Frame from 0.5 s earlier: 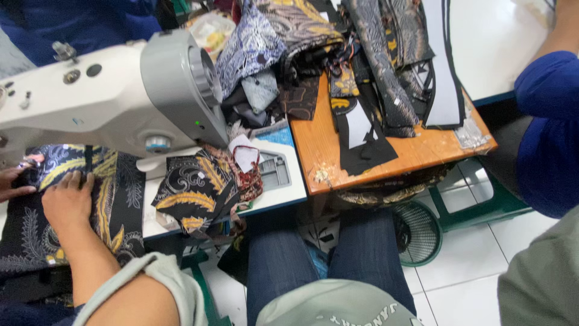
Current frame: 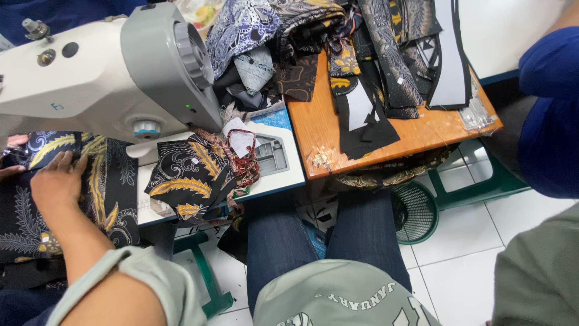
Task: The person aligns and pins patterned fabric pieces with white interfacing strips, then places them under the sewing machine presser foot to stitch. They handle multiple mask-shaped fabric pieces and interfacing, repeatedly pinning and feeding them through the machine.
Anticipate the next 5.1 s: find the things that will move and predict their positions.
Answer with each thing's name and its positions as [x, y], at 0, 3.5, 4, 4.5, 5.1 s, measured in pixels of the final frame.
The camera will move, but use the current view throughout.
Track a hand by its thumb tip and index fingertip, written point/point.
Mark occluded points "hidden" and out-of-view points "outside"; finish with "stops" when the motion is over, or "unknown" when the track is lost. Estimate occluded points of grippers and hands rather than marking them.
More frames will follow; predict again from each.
black batik collar piece with white interfacing: hidden [163, 293] [370, 252] [301, 187] [314, 196]
left hand: [81, 150]/[66, 147] [163, 187]/[165, 171] [154, 190]/[141, 163] [292, 186]/[340, 186] [314, 188]/[325, 181]

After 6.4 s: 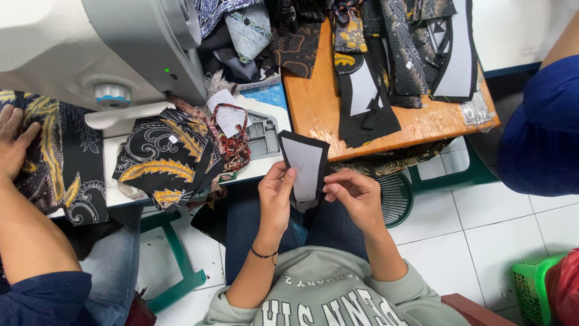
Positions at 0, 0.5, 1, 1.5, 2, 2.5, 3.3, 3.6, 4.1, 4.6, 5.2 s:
black batik collar piece with white interfacing: [304, 172] [319, 172] [323, 173] [328, 176] [318, 176] [293, 179] [309, 173] [305, 180] [306, 192] [306, 196] [309, 202]
left hand: [293, 170]/[298, 165] [306, 173]/[312, 168] [310, 174]/[313, 169] [319, 174]/[317, 159] [311, 188]/[311, 146] [297, 169]/[307, 148] [303, 159]/[304, 130] [304, 168]/[311, 148] [308, 176]/[316, 162] [315, 182]/[319, 172] [320, 184]/[318, 178]
right hand: [331, 185]/[327, 181] [336, 184]/[333, 181] [337, 184]/[336, 177] [335, 186]/[338, 179] [319, 196]/[327, 188] [318, 190]/[321, 184] [322, 190]/[335, 196] [335, 182]/[336, 171] [327, 171]/[326, 162] [334, 176]/[329, 173] [337, 175]/[331, 179]

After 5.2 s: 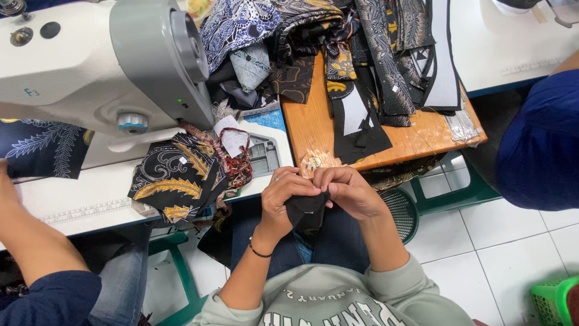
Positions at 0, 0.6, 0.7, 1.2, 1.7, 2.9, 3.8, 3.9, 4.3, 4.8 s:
black batik collar piece with white interfacing: [308, 213] [310, 216] [308, 214] [308, 210] [307, 212] [319, 219] [319, 193] [322, 193] [317, 199] [305, 217]
left hand: [317, 196]/[314, 190] [322, 200]/[323, 185] [320, 197]/[319, 183] [314, 192]/[316, 180] [315, 192]/[315, 180] [317, 221]/[319, 193] [311, 177]/[312, 161] [314, 182]/[314, 169] [316, 204]/[316, 189] [281, 210]/[290, 224]
right hand: [332, 187]/[327, 192] [330, 188]/[330, 185] [331, 185]/[332, 180] [324, 186]/[331, 176] [321, 186]/[330, 179] [339, 207]/[343, 203] [329, 183]/[324, 178] [333, 180]/[327, 175] [327, 187]/[331, 185] [332, 191]/[330, 191]

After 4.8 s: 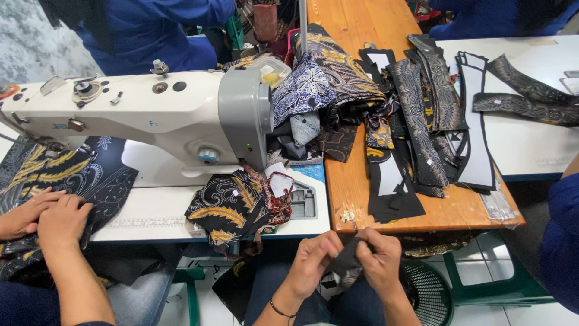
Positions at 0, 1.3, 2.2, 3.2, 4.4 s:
black batik collar piece with white interfacing: [345, 258] [346, 233] [340, 233] [343, 238] [343, 225]
left hand: [327, 244]/[333, 259] [330, 223]/[343, 216] [329, 220]/[341, 210] [331, 219]/[344, 212] [332, 223]/[347, 215]
right hand: [370, 239]/[368, 240] [360, 213]/[360, 225] [348, 212]/[348, 227] [349, 219]/[347, 229] [352, 227]/[368, 208]

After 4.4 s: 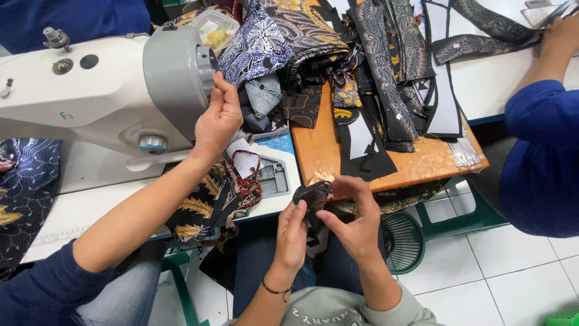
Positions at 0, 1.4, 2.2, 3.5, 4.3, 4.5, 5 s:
black batik collar piece with white interfacing: [313, 205] [284, 216] [323, 137] [323, 125] [320, 134] [318, 139] [324, 132]
left hand: [301, 204]/[316, 193] [271, 188]/[277, 174] [331, 103]/[333, 87] [328, 90]/[329, 88] [321, 87]/[327, 87] [319, 89]/[326, 89] [328, 89]/[332, 89]
right hand: [322, 207]/[337, 185] [331, 184]/[327, 178] [340, 91]/[340, 75] [359, 66]/[353, 70] [340, 89]/[340, 93] [345, 81]/[346, 87] [340, 88]/[342, 90]

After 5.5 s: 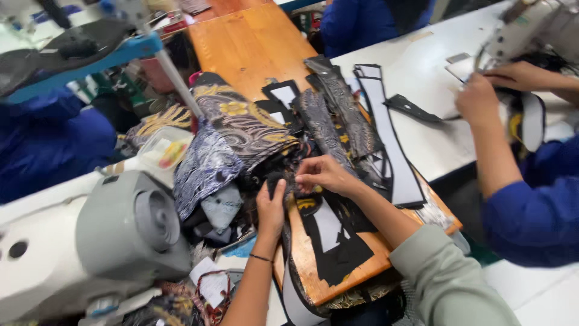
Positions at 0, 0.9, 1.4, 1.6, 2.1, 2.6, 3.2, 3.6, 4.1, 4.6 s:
right hand: [295, 179]/[297, 182] [292, 185]/[288, 176] [301, 165]/[300, 173] [298, 174]/[296, 174] [304, 175]/[305, 178] [303, 171]/[309, 183] [308, 158]/[316, 173] [310, 158]/[323, 170] [301, 160]/[318, 168] [307, 154]/[322, 165]

